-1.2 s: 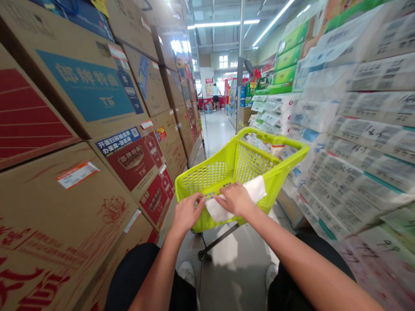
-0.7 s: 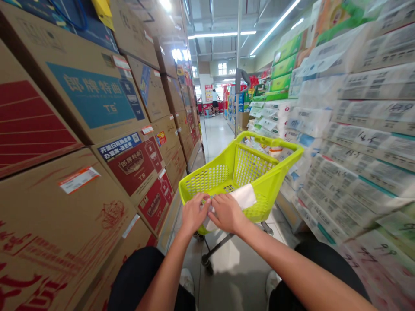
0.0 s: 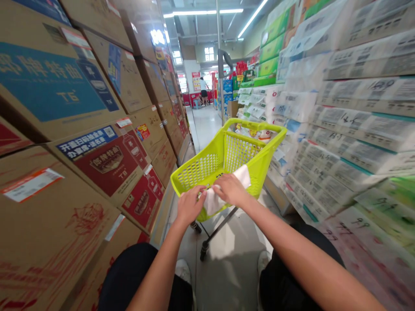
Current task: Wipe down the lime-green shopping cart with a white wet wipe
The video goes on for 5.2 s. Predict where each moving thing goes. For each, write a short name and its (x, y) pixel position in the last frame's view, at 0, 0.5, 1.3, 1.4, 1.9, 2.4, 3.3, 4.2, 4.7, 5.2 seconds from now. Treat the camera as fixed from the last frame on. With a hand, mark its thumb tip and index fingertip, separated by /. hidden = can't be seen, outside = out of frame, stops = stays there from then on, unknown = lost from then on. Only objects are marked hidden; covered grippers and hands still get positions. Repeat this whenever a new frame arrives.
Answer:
white wet wipe: (228, 190) (224, 191) (245, 175) (231, 184) (243, 178) (244, 176) (231, 184) (225, 191) stops
left hand: (204, 191)/(206, 190) (207, 191)/(207, 186) (213, 195)/(210, 185) (212, 193)/(207, 181) (210, 197)/(206, 186) (208, 196)/(205, 187) (212, 197)/(212, 188) (212, 198)/(210, 187) stops
right hand: (214, 186)/(217, 187) (211, 192)/(211, 191) (228, 175)/(231, 177) (216, 192)/(217, 188) (229, 177)/(229, 179) (231, 174)/(231, 177) (224, 182)/(224, 181) (211, 200)/(208, 195) (213, 197)/(210, 191) (214, 198)/(210, 191)

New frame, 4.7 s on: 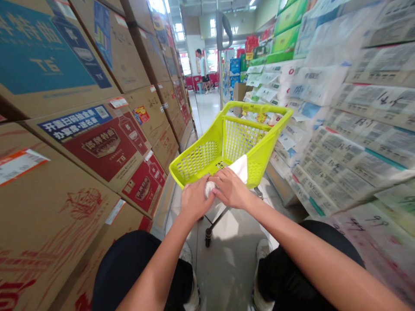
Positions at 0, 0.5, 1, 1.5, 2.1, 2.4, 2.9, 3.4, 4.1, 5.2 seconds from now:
white wet wipe: (228, 179) (229, 178) (228, 179) (244, 167) (251, 162) (262, 153) (241, 170) (228, 177) (253, 163) (228, 175)
lime-green shopping cart: (225, 157) (226, 157) (226, 156) (226, 158) (221, 158) (218, 158) (219, 160) (222, 159) (221, 160) (213, 159)
left hand: (213, 189)/(210, 178) (214, 189)/(210, 177) (214, 189)/(210, 178) (202, 193)/(205, 189) (188, 192)/(190, 182) (189, 189)/(188, 183) (188, 193)/(188, 184) (192, 193)/(192, 186) (189, 187)/(187, 185) (207, 163)/(160, 122)
right hand: (215, 187)/(212, 180) (216, 187)/(212, 181) (215, 188)/(210, 183) (232, 167)/(231, 165) (234, 171)/(233, 158) (252, 154)/(251, 141) (230, 172)/(229, 163) (219, 179)/(219, 170) (237, 161)/(237, 156) (233, 157)/(267, 93)

